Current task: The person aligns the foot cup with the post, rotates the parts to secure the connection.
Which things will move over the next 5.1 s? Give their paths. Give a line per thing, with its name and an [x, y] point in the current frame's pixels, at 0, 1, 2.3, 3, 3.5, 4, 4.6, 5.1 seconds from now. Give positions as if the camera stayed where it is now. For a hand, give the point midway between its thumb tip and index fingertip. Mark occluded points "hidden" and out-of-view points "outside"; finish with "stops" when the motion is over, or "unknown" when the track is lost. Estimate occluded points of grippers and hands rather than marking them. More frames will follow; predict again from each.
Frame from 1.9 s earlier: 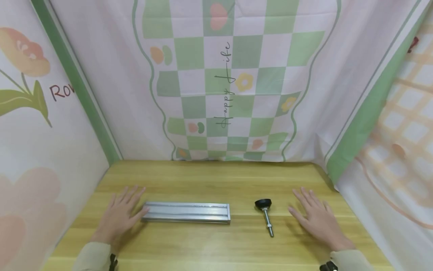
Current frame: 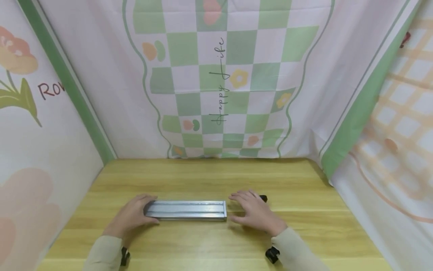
silver aluminum profile post: [185, 210] [187, 210] [189, 208] [191, 202] [195, 195] [199, 191] [205, 187] [210, 183]
left hand: [167, 210] [170, 210] [172, 209] [175, 206] [181, 203] [186, 201] [196, 200] [205, 199]
right hand: [238, 207] [226, 211] [227, 209] [230, 200] [232, 191] [232, 184] [233, 174] [232, 168]

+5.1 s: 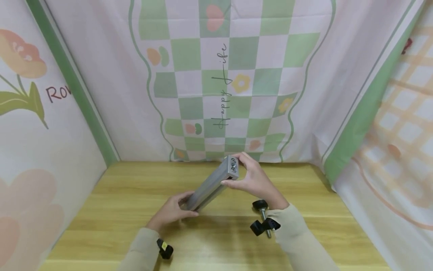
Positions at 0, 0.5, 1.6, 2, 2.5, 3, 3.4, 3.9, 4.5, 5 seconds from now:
silver aluminum profile post: [212, 186] [216, 184] [219, 186] stops
left hand: [206, 203] [216, 203] [231, 205] [232, 203] [231, 198] [231, 198] [231, 197] [230, 197] [229, 200] [226, 203]
right hand: [233, 172] [231, 167] [226, 164] [227, 163] [228, 160] [227, 157] [231, 153] [230, 155] [236, 157] [237, 161]

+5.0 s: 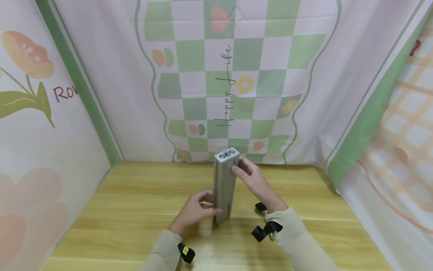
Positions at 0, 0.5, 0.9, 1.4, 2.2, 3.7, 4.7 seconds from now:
left hand: [229, 204] [228, 202] [228, 200] [228, 200] [226, 186] [231, 169] [230, 170]
right hand: [240, 162] [242, 167] [242, 168] [242, 168] [243, 168] [255, 174] [268, 199]

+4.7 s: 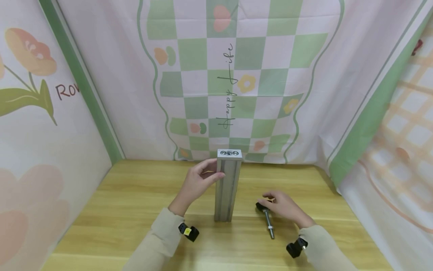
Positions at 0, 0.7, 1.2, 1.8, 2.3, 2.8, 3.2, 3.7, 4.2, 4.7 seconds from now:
black foot cup with threaded stem: [266, 213] [267, 213] [267, 213] [267, 213] [269, 208] [270, 193] [271, 179] [272, 165] [272, 151] [267, 140]
right hand: [269, 198] [270, 206] [269, 207] [271, 208] [272, 198] [274, 181] [276, 167] [276, 154] [276, 139] [272, 125]

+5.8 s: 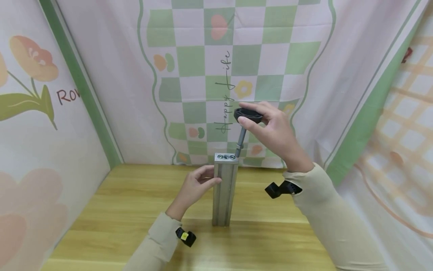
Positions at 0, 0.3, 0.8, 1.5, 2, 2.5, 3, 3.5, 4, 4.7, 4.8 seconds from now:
black foot cup with threaded stem: [245, 126] [237, 126] [231, 128] [229, 132] stops
right hand: [249, 111] [241, 112] [234, 115] [235, 116] [235, 117] [231, 118] [228, 121] [235, 117] [236, 118] stops

